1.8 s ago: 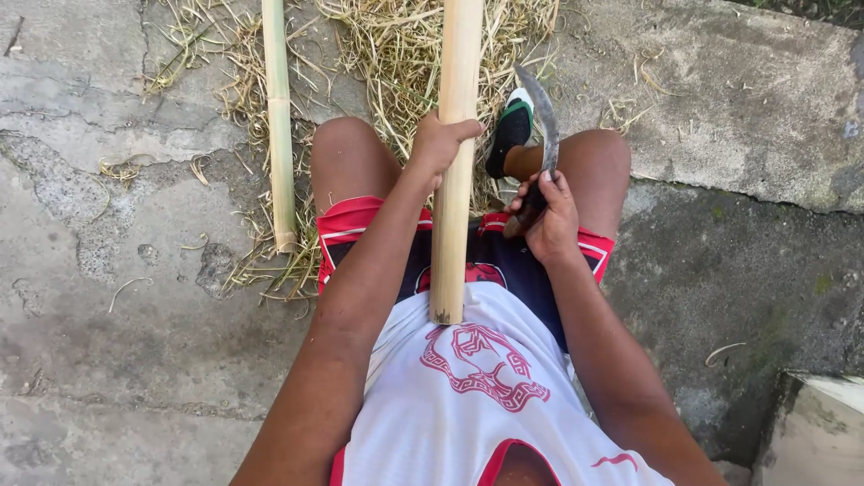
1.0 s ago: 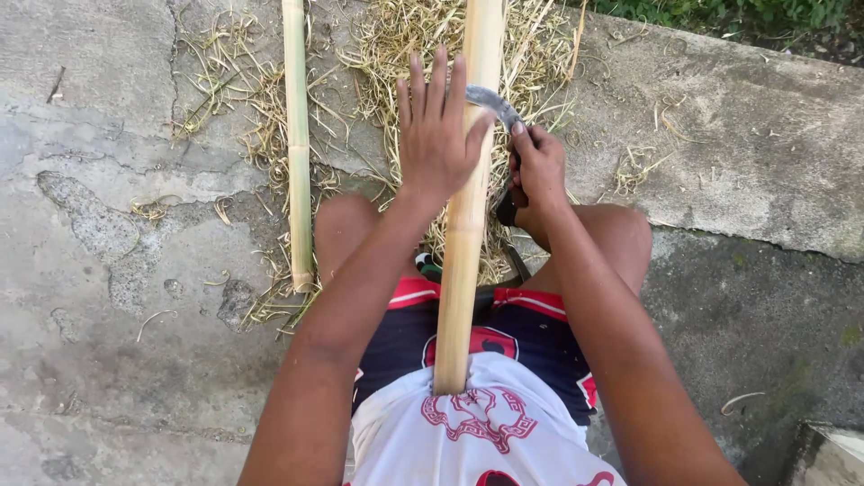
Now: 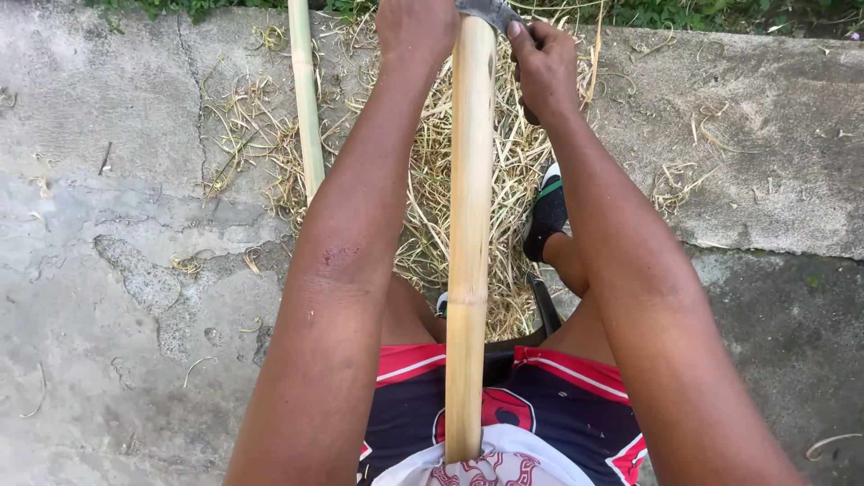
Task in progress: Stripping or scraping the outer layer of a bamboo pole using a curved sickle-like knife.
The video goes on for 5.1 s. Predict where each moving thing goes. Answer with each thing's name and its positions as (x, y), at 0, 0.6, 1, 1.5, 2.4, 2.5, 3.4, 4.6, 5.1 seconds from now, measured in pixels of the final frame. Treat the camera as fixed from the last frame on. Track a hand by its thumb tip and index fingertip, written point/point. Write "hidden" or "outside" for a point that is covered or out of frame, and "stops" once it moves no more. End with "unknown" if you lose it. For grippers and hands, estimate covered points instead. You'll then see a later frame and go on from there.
curved sickle knife: (505, 19) (506, 23) (506, 0) (500, 25) (495, 90) (494, 96) (492, 247) outside outside
left hand: outside/(433, 1) outside/(441, 18) outside (449, 2)/(434, 27) (442, 74)/(433, 97) (440, 80)/(433, 102) (438, 240)/(432, 252) outside outside
right hand: (514, 23)/(513, 54) (516, 33)/(515, 57) (514, 8)/(518, 38) (509, 33)/(514, 61) (500, 97)/(509, 123) (500, 101)/(509, 127) (500, 247)/(514, 255) outside outside/(513, 14)

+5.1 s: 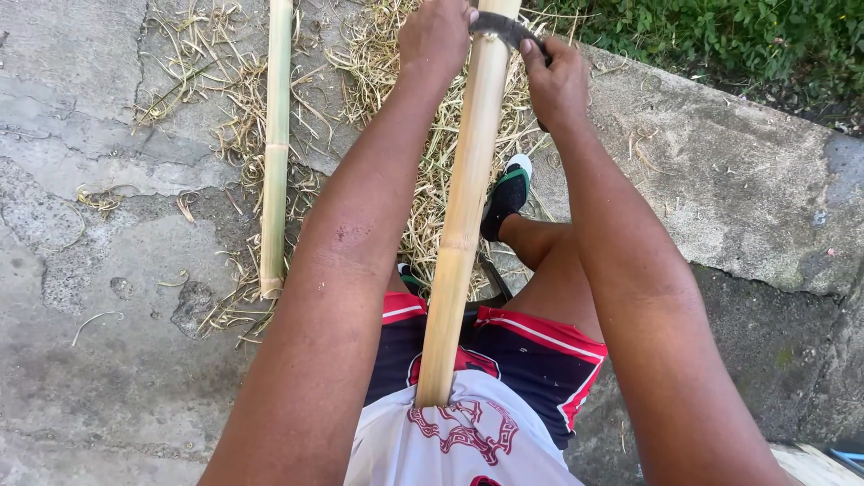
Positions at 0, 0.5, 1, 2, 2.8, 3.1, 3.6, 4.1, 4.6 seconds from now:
curved sickle knife: (518, 35) (513, 78) (509, 124) (515, 55) (519, 40) (517, 60) (506, 112) (493, 214) (513, 33)
left hand: (473, 10)/(463, 18) (471, 56)/(460, 75) (464, 104)/(453, 124) (470, 37)/(460, 46) (476, 17)/(465, 29) (477, 36)/(465, 50) (461, 94)/(452, 111) (446, 206)/(437, 214) (465, 17)/(459, 30)
right hand: (528, 44)/(527, 68) (521, 88)/(521, 109) (516, 133)/(523, 154) (525, 58)/(529, 82) (528, 46)/(532, 71) (526, 67)/(532, 93) (513, 120)/(521, 143) (504, 216)/(514, 236) (527, 39)/(532, 64)

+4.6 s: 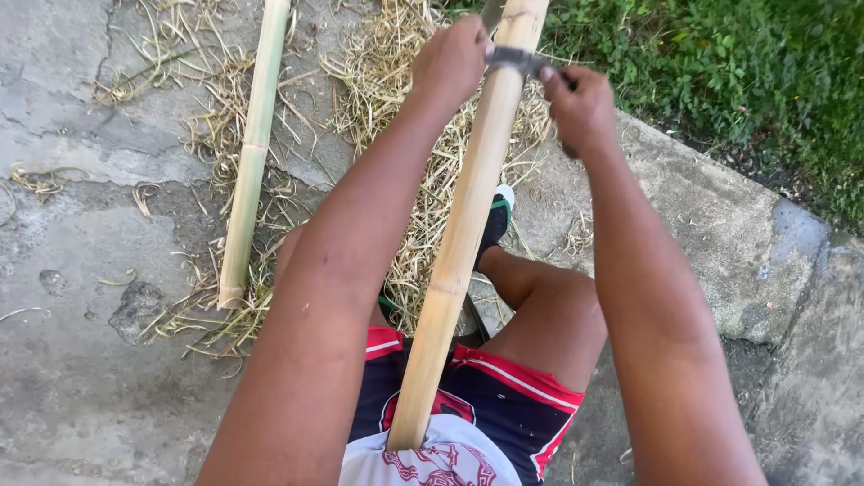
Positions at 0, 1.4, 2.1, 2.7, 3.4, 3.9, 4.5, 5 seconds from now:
curved sickle knife: (533, 65) (492, 214) (522, 91) (536, 57) (500, 164) (465, 293) (528, 49) (511, 110)
left hand: (488, 41)/(480, 52) (443, 199)/(435, 206) (479, 67)/(467, 77) (496, 19)/(484, 23) (458, 140)/(442, 149) (416, 295)/(407, 300) (477, 29)/(473, 22) (471, 75)/(457, 90)
right hand: (547, 73)/(547, 98) (497, 220)/(513, 235) (533, 104)/(534, 127) (544, 68)/(540, 90) (507, 171)/(511, 192) (471, 297)/(485, 308) (538, 56)/(544, 81) (524, 118)/(522, 141)

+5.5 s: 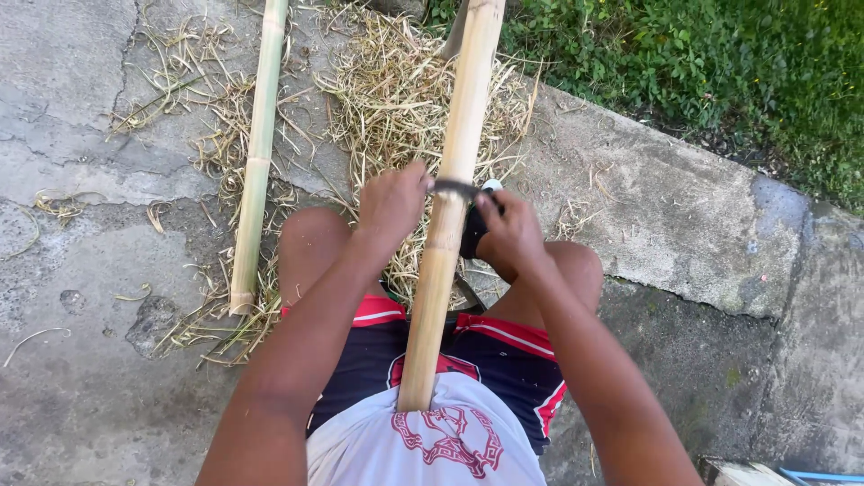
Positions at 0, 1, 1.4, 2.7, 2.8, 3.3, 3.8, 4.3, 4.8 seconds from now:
curved sickle knife: (471, 193) (492, 62) (485, 108) (502, 47) (502, 40) (495, 79) (493, 113) (476, 213) (475, 237)
left hand: (430, 176)/(419, 186) (454, 43)/(444, 49) (443, 93)/(435, 102) (468, 12)/(462, 14) (469, 7)/(461, 8) (461, 49)/(451, 52) (459, 88)/(442, 97) (437, 197)/(425, 209) (438, 220)/(429, 224)
right hand: (480, 197)/(486, 213) (502, 69)/(508, 93) (495, 117)/(498, 138) (508, 56)/(502, 74) (507, 51)/(502, 71) (502, 88)/(497, 107) (498, 120)/(497, 138) (480, 218)/(480, 230) (481, 240)/(484, 251)

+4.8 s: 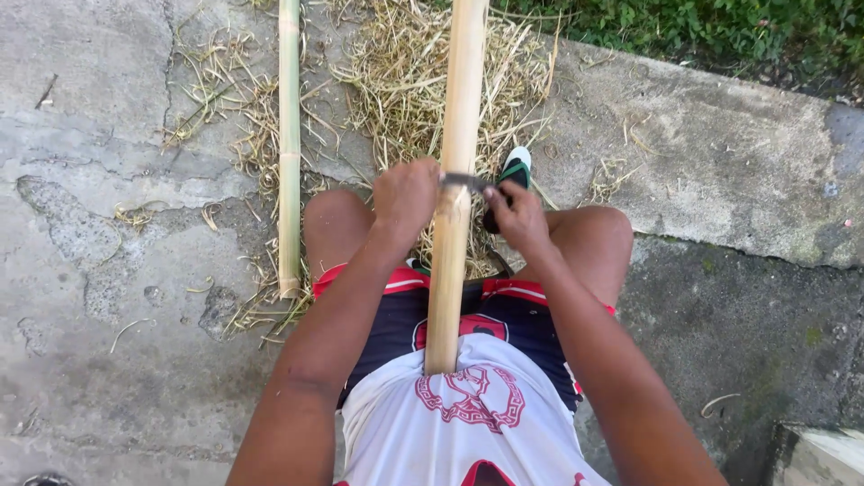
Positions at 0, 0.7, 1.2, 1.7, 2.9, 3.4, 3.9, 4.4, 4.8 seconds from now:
pale scraped bamboo pole: (455, 192) (455, 192) (455, 192) (456, 177) (477, 177) (484, 172) (474, 171) stops
curved sickle knife: (479, 185) (474, 220) (463, 326) (467, 270) (521, 369) (613, 279) (585, 275) (556, 200) (525, 156)
left hand: (437, 170)/(430, 176) (428, 208)/(423, 219) (418, 327)/(413, 332) (445, 207)/(454, 223) (460, 156)/(495, 178) (499, 195)/(500, 187) (456, 187)/(496, 178) (454, 182)/(486, 202) (456, 185)/(475, 201)
right hand: (486, 188)/(493, 201) (483, 230)/(494, 241) (473, 332)/(479, 332) (477, 281)/(479, 282) (539, 377)/(546, 392) (622, 295)/(600, 311) (594, 291)/(574, 307) (559, 222)/(547, 232) (536, 170)/(525, 187)

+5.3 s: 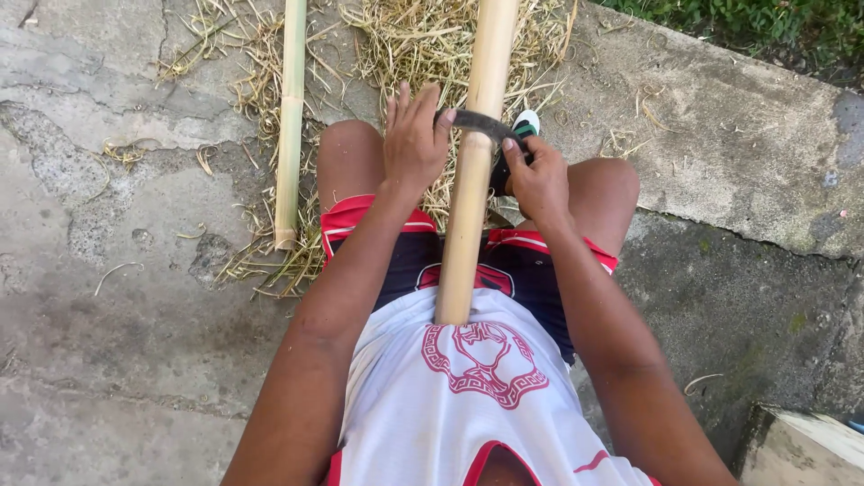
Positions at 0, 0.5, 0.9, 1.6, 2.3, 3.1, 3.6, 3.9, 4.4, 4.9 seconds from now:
curved sickle knife: (501, 131) (496, 141) (499, 182) (491, 149) (495, 143) (488, 237) (493, 145) (496, 154) (505, 195) (543, 156)
left hand: (449, 111)/(434, 85) (451, 122)/(445, 118) (458, 164)/(452, 171) (448, 128)/(445, 131) (453, 121)/(450, 129) (440, 226)/(428, 241) (449, 124)/(440, 128) (450, 131)/(445, 137) (442, 176)/(428, 172) (462, 264)/(449, 266)
right hand: (507, 139)/(514, 156) (504, 150)/(516, 170) (509, 191)/(517, 200) (500, 159)/(511, 177) (505, 153)/(514, 167) (498, 243)/(510, 254) (501, 154)/(506, 170) (502, 164)/(513, 178) (513, 207)/(514, 223) (553, 182)/(541, 198)

